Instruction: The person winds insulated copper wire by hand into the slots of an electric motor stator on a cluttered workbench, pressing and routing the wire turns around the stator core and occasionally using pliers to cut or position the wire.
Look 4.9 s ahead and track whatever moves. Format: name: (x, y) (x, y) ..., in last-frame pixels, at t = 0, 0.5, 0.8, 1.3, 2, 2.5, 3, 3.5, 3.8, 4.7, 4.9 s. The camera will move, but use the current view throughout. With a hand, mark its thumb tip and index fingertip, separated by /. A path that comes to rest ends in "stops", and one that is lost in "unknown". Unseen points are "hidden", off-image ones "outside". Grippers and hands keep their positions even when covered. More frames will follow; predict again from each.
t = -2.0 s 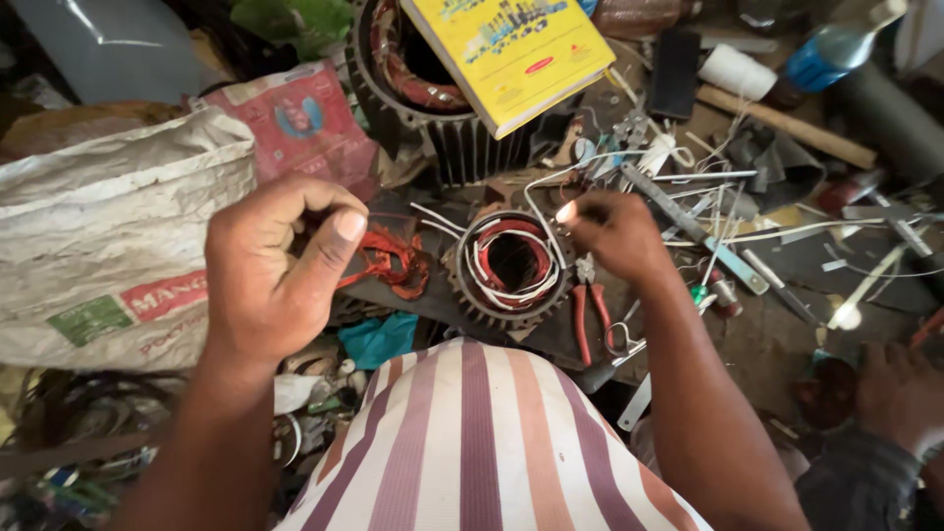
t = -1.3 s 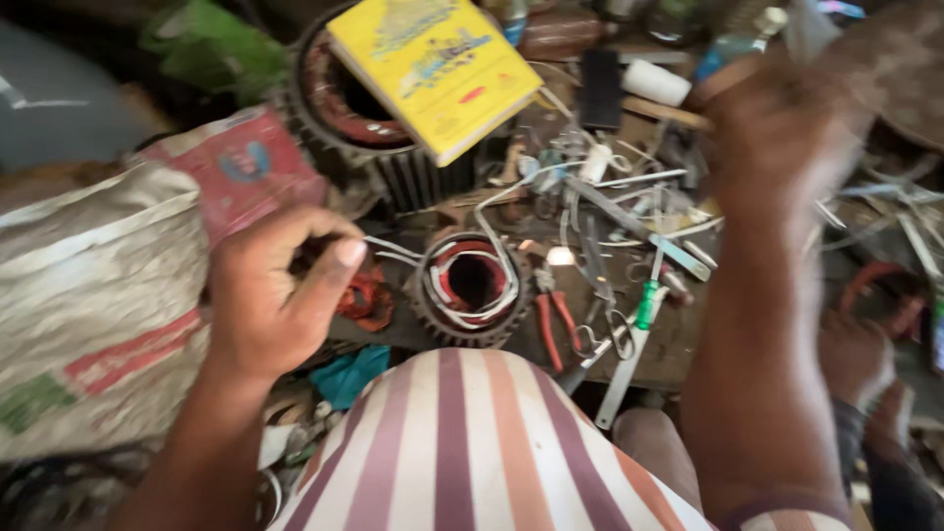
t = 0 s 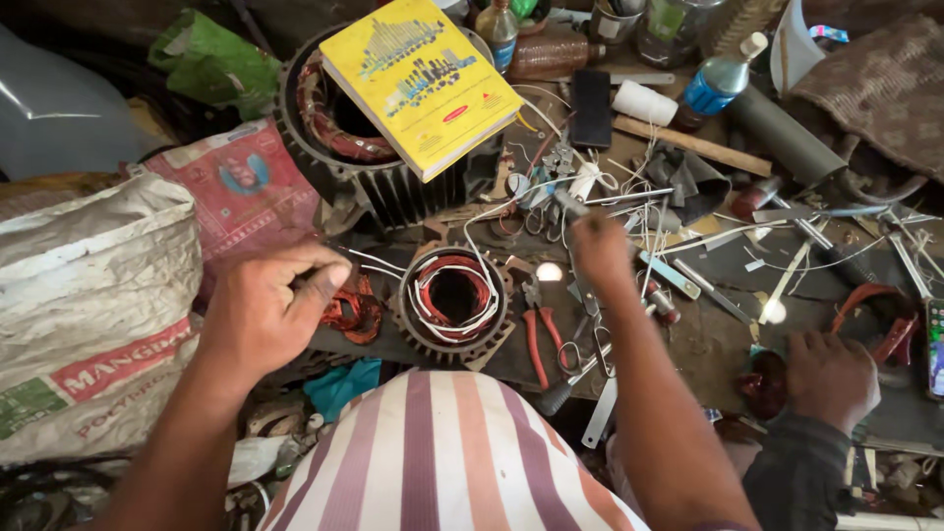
thin white insulation sleeve: hidden hidden (677, 290) (584, 325) (563, 302) (570, 305) (574, 269) (572, 313) (507, 239) (283, 145) (273, 148)
left hand: (343, 270)/(342, 261) (374, 264)/(371, 245) (435, 316)/(434, 293) (403, 331)/(411, 331) (409, 325)/(411, 321) (409, 325)/(409, 321) (406, 319)/(409, 317) (408, 313)/(410, 310) (414, 301)/(412, 293) (368, 263)/(372, 269) (364, 262)/(368, 265)
right hand: (576, 217)/(576, 223) (829, 270)/(821, 264) (631, 308)/(637, 305) (502, 333)/(508, 324) (445, 319)/(444, 312) (433, 328)/(433, 314) (431, 320)/(434, 307) (430, 310)/(431, 302) (419, 313)/(422, 305) (388, 301)/(392, 287) (388, 295)/(394, 283)

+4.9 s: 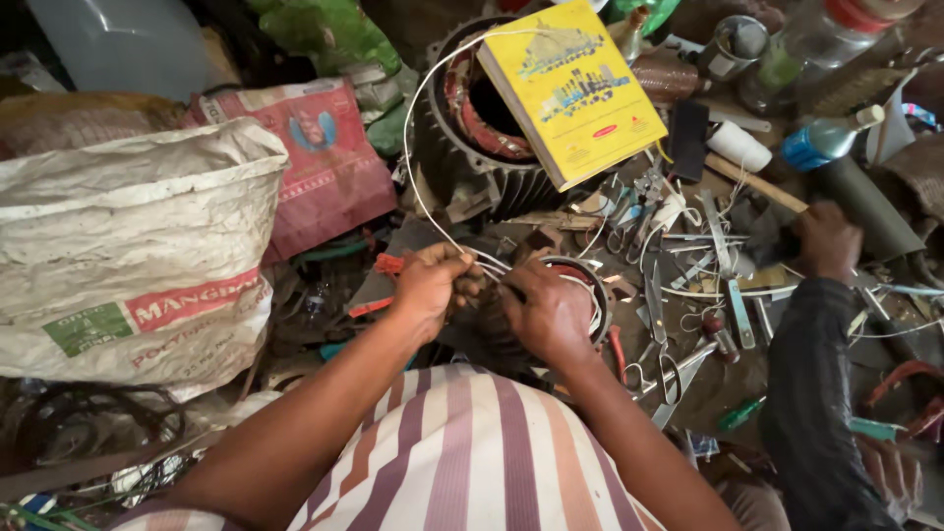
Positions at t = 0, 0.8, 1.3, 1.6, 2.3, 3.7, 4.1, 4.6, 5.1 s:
long metal scissors: (658, 327) (658, 327) (667, 339) (673, 354) (718, 331) (787, 352) stops
thin white insulation sleeve: (409, 125) (438, 84) hidden hidden hidden hidden hidden hidden hidden
white insulated lead wire: hidden hidden hidden hidden (725, 230) (684, 231) (678, 255) (829, 283) outside
left hand: (469, 253)/(473, 257) (467, 189)/(462, 196) (746, 166)/(729, 164) (742, 241)/(730, 236) (712, 279)/(710, 270) (619, 223)/(604, 222) (497, 299)/(498, 299) (569, 275)/(568, 275) (736, 425)/(768, 409)
right hand: (501, 292)/(508, 283) (618, 390)/(638, 378) (638, 377)/(676, 367) (649, 375)/(663, 373) (682, 360)/(657, 369) (662, 354)/(655, 344) (664, 370)/(661, 356) (706, 377)/(710, 366) (848, 468)/(846, 459)

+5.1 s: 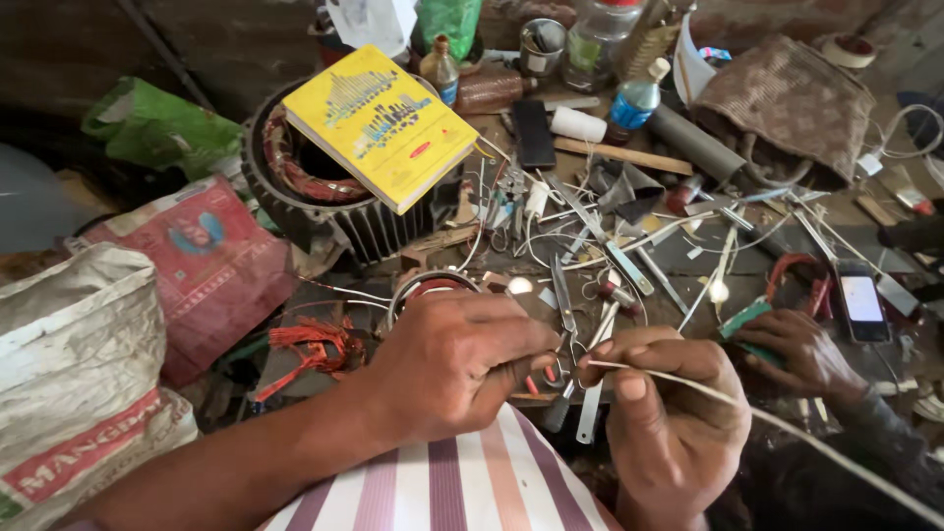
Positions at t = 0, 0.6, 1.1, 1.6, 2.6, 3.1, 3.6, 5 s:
white insulated lead wire: (752, 412) (735, 429) (757, 417) (669, 403) (672, 410) (692, 340) (726, 287) (655, 363)
left hand: (536, 370)/(549, 345) (536, 386)/(553, 358) (527, 353)/(522, 325) (512, 341)/(510, 321) (470, 337)/(479, 322) (486, 341)/(493, 324) (497, 344)/(502, 331) (506, 333)/(510, 322)
right hand: (631, 372)/(635, 364) (600, 386)/(618, 377) (575, 349)/(580, 337) (547, 341)/(550, 330) (547, 350)/(553, 333) (558, 338)/(568, 329) (562, 342)/(574, 338) (541, 333)/(549, 316)

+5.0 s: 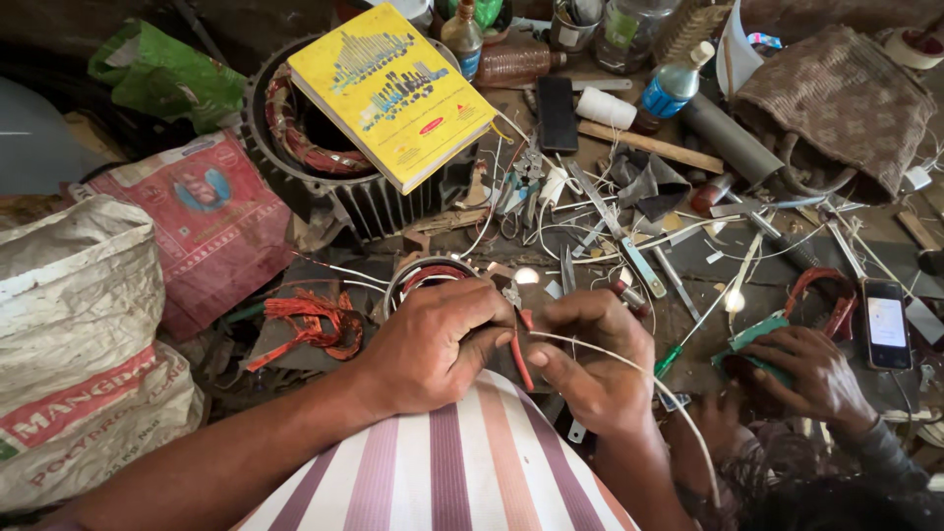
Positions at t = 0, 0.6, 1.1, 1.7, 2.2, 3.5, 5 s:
white insulated lead wire: (661, 389) (624, 347) (735, 319) hidden hidden hidden hidden
left hand: (502, 339)/(508, 329) (496, 341)/(513, 326) (458, 313)/(454, 307) (404, 287)/(402, 290) (418, 293)/(413, 289) (404, 305)/(400, 297) (512, 283)/(506, 237)
right hand: (540, 342)/(551, 324) (532, 327)/(547, 349) (598, 287)/(600, 310) (560, 257)/(569, 260) (544, 229)/(558, 202) (590, 218)/(595, 211) (755, 137)/(747, 136)

